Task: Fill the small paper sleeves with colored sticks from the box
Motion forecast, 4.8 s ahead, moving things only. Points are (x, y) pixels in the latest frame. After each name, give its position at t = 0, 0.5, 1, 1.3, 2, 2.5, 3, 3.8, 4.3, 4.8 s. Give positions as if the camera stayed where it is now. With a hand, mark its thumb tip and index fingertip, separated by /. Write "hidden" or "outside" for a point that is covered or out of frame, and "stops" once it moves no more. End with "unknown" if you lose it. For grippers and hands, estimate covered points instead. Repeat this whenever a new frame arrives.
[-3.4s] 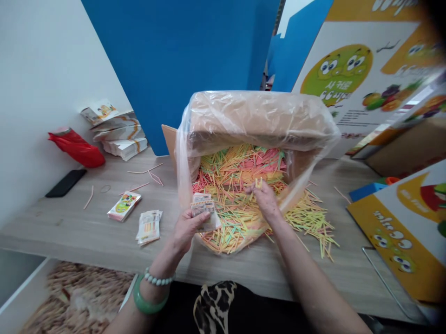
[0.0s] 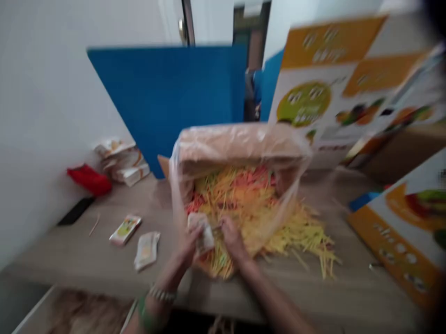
small printed sleeve: (200, 232) (206, 225) (208, 227) (210, 228) (208, 227) (168, 255) (159, 245) (154, 251) stops
small printed sleeve: hidden hidden hidden (204, 244) (204, 244) (204, 244) (201, 239) (198, 230) (200, 234) (193, 231)
bunch of colored sticks: (218, 228) (220, 210) (211, 212) (211, 218) (210, 226) hidden hidden hidden hidden hidden
right hand: (220, 227)/(218, 231) (222, 201)/(225, 201) (215, 201)/(216, 202) (212, 210)/(211, 212) (213, 228)/(215, 232) (194, 258)/(193, 261) (207, 239)/(209, 239) (237, 219)/(234, 217) (245, 214)/(242, 213) (226, 207)/(230, 209)

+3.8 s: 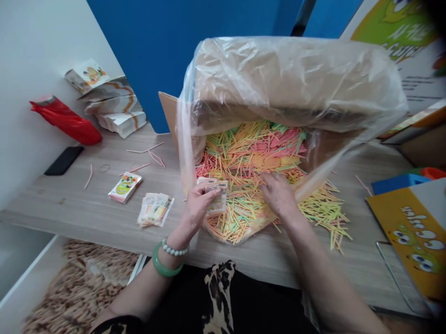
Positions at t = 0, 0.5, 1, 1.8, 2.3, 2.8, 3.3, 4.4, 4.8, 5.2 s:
small printed sleeve: (215, 195) (217, 201) (208, 196) (235, 194) (215, 195) (223, 193) (224, 195) (225, 199) (228, 198) (223, 190)
bunch of colored sticks: hidden hidden (252, 168) (238, 196) (230, 190) (244, 189) (245, 190) (234, 189) (233, 190) (228, 186)
left hand: (224, 190)/(218, 196) (224, 198)/(221, 200) (217, 193)/(213, 195) (241, 195)/(242, 199) (221, 186)/(220, 186) (226, 192)/(226, 196) (229, 194)/(225, 200) (231, 197)/(232, 202) (232, 199)/(234, 205) (225, 188)/(227, 189)
right hand: (256, 186)/(250, 183) (262, 181)/(257, 179) (247, 171)/(250, 175) (227, 189)/(223, 194) (230, 191)/(228, 192) (245, 178)/(245, 180) (248, 178)/(247, 181) (240, 181)/(236, 186) (230, 185)/(228, 189) (238, 185)/(233, 174)

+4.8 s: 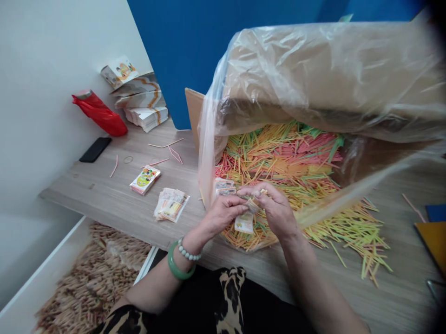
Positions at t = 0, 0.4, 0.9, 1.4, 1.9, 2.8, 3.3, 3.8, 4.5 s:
small printed sleeve: (249, 205) (243, 196) (233, 208) (174, 201) (172, 206) stops
small printed sleeve: (244, 224) (244, 224) (244, 224) (244, 224) (230, 206) (233, 202) (221, 199) (230, 198) (268, 180)
bunch of colored sticks: (255, 198) (248, 191) hidden hidden hidden hidden hidden hidden hidden
left hand: (253, 207)/(253, 213) (246, 194)/(247, 195) (242, 212)/(247, 203) (182, 196)/(185, 202) (200, 203)/(204, 198) (235, 202)/(232, 204) (229, 200)/(225, 202) (235, 198)/(234, 197) (262, 179)/(261, 172)
right hand: (253, 192)/(249, 196) (260, 193)/(255, 179) (242, 213)/(242, 218) (242, 209)/(242, 211) (246, 203)/(243, 208) (268, 189)/(263, 185) (275, 182)/(274, 182) (269, 182)/(266, 184) (253, 192)/(249, 191)

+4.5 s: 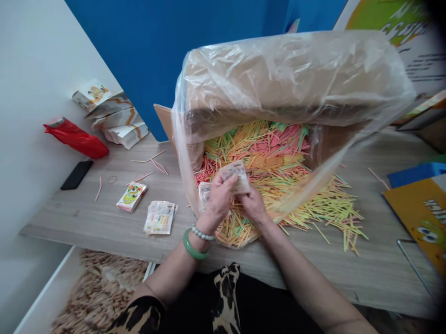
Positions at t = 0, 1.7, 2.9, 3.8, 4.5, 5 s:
small printed sleeve: (235, 177) (228, 196) (203, 218) (165, 218) stops
small printed sleeve: hidden (229, 212) (229, 212) (216, 200) (202, 198) (200, 199)
left hand: (237, 177)/(236, 171) (235, 201)/(231, 204) (210, 217)/(216, 216) (211, 208)/(208, 198) (201, 196)/(200, 198) (198, 197)/(199, 196)
right hand: (235, 190)/(233, 190) (236, 177)/(235, 180) (210, 222)/(213, 228) (224, 203)/(216, 206) (233, 185)/(236, 176) (234, 184)/(233, 182)

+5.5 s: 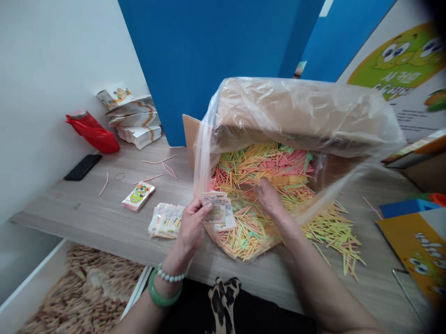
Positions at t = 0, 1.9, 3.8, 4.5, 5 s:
small printed sleeve: (215, 207) (243, 201) (244, 205) (240, 202) (241, 207)
bunch of colored sticks: (256, 186) hidden hidden hidden (260, 201)
left hand: (214, 205)/(213, 205) (243, 198)/(243, 197) (246, 199)/(243, 202) (242, 202)/(238, 210) (239, 208)/(234, 215)
right hand: (258, 188)/(255, 186) (237, 196)/(235, 196) unknown

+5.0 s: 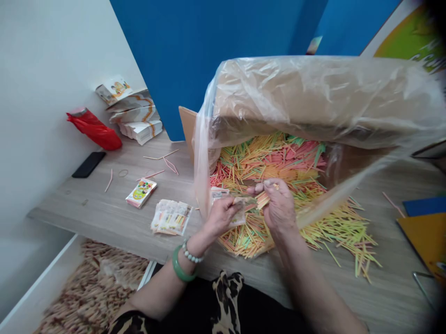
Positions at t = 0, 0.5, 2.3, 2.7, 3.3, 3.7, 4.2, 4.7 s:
small printed sleeve: (243, 204) (239, 205) (241, 205) (242, 214) (234, 224) (212, 239) (219, 231) (209, 242)
bunch of colored sticks: (263, 199) (247, 198) (245, 201) hidden hidden hidden hidden hidden
left hand: (241, 206)/(236, 213) (250, 209)/(236, 217) (243, 208)/(250, 201) (242, 208)/(248, 208) (236, 218)/(244, 220) (209, 222)/(214, 220) (215, 228)/(216, 228) (201, 235)/(208, 238)
right hand: (266, 180)/(268, 183) (252, 184)/(254, 186) (248, 206)/(246, 210) (233, 218)/(230, 215) (229, 228)/(227, 219) (206, 234)/(204, 232) (211, 241)/(221, 241) (200, 248)/(208, 248)

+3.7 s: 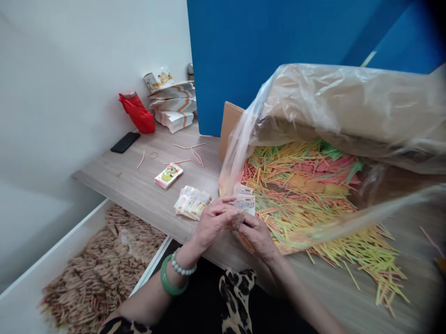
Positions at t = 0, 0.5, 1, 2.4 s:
small printed sleeve: (238, 225) (246, 221) (239, 226) (199, 196)
left hand: (240, 210)/(243, 209) (243, 216)/(243, 217) (236, 217)/(237, 223) (202, 195)/(196, 183)
right hand: (233, 220)/(229, 218) (239, 226)/(243, 230) (231, 229)/(233, 233) (261, 205)/(254, 210)

